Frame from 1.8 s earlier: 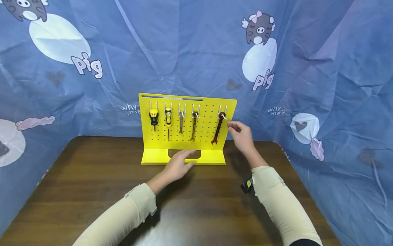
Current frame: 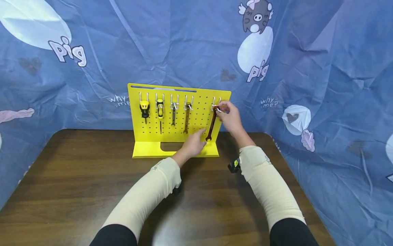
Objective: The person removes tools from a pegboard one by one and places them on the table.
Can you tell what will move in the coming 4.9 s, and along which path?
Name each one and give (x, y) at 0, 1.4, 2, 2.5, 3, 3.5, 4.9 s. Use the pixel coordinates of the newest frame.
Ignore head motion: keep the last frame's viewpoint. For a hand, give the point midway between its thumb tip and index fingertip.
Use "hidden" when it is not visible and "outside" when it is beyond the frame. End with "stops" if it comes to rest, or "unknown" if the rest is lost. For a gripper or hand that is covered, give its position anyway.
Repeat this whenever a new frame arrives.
red wrench: (212, 124) (216, 131) (220, 135) (221, 142) (223, 163) (219, 177) (221, 183)
left hand: (204, 134) (211, 150) (216, 155) (218, 163) (222, 180) (219, 196) (219, 197)
right hand: (214, 109) (217, 113) (219, 114) (218, 120) (218, 138) (214, 154) (215, 161)

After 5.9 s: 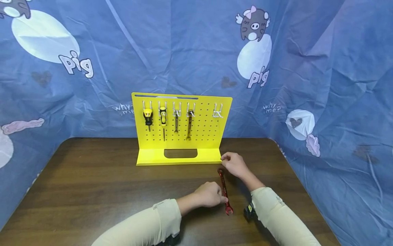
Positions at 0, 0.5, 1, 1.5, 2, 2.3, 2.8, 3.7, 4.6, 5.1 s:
gold wrench: (190, 125) (190, 125) (190, 125) (190, 125) (190, 126) (190, 128) (191, 131) (193, 135) (198, 141) (207, 158)
left hand: (219, 198) (206, 165) (188, 147) (184, 140) (184, 139) (186, 140) (188, 144) (192, 150) (196, 159) (204, 175)
right hand: (218, 158) (205, 140) (195, 123) (190, 113) (190, 113) (190, 114) (191, 115) (191, 116) (195, 121) (204, 135)

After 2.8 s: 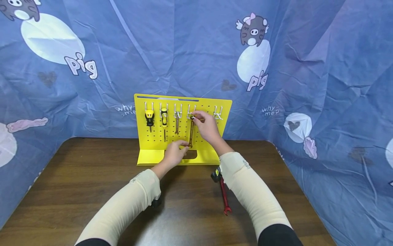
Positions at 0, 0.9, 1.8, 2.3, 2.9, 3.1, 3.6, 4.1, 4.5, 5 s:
gold wrench: (191, 133) (193, 136) (198, 142) (207, 159) (208, 179) (209, 184) (211, 188) (215, 190) stops
left hand: (188, 145) (192, 151) (196, 160) (204, 176) (206, 195) (206, 199) (209, 203) (212, 205) stops
right hand: (191, 117) (192, 118) (196, 122) (204, 136) (204, 157) (204, 160) (206, 165) (210, 167) (213, 168) (213, 170)

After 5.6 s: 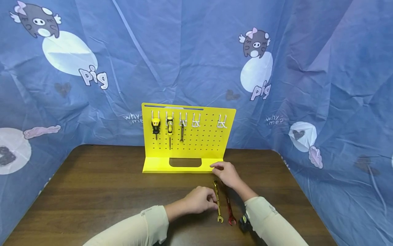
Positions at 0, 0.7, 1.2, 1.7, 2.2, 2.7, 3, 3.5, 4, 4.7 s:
small silver wrench: (182, 132) (182, 132) (182, 132) (181, 133) (183, 135) (183, 138) (183, 139) (184, 139) (186, 141) (199, 171)
left hand: (213, 200) (186, 150) (181, 143) (179, 142) (179, 143) (181, 145) (182, 148) (182, 150) (186, 152) (197, 183)
right hand: (209, 166) (192, 140) (183, 124) (182, 123) (182, 124) (182, 126) (183, 126) (183, 126) (184, 126) (198, 154)

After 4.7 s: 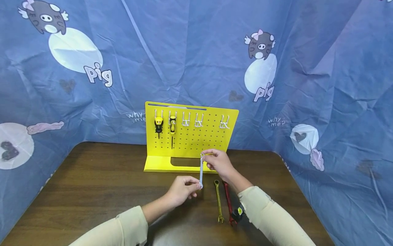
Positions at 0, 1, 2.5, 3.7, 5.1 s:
small silver wrench: (201, 171) (206, 194) (205, 200) stops
left hand: (199, 182) (204, 206) (201, 202) (171, 147) (171, 149)
right hand: (200, 154) (203, 177) (203, 169) (177, 128) (171, 121)

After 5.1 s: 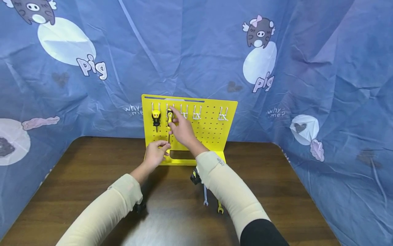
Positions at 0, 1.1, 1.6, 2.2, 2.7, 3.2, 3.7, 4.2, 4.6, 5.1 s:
long yellow and black screwdriver: (170, 122) (171, 125) (170, 127) (171, 128) (171, 130) (186, 145) (196, 172) (197, 183) stops
left hand: (170, 143) (170, 146) (168, 147) (172, 150) (173, 152) (185, 167) (196, 188) (196, 191) stops
right hand: (169, 115) (169, 117) (169, 117) (169, 116) (170, 117) (186, 131) (193, 155) (194, 166) stops

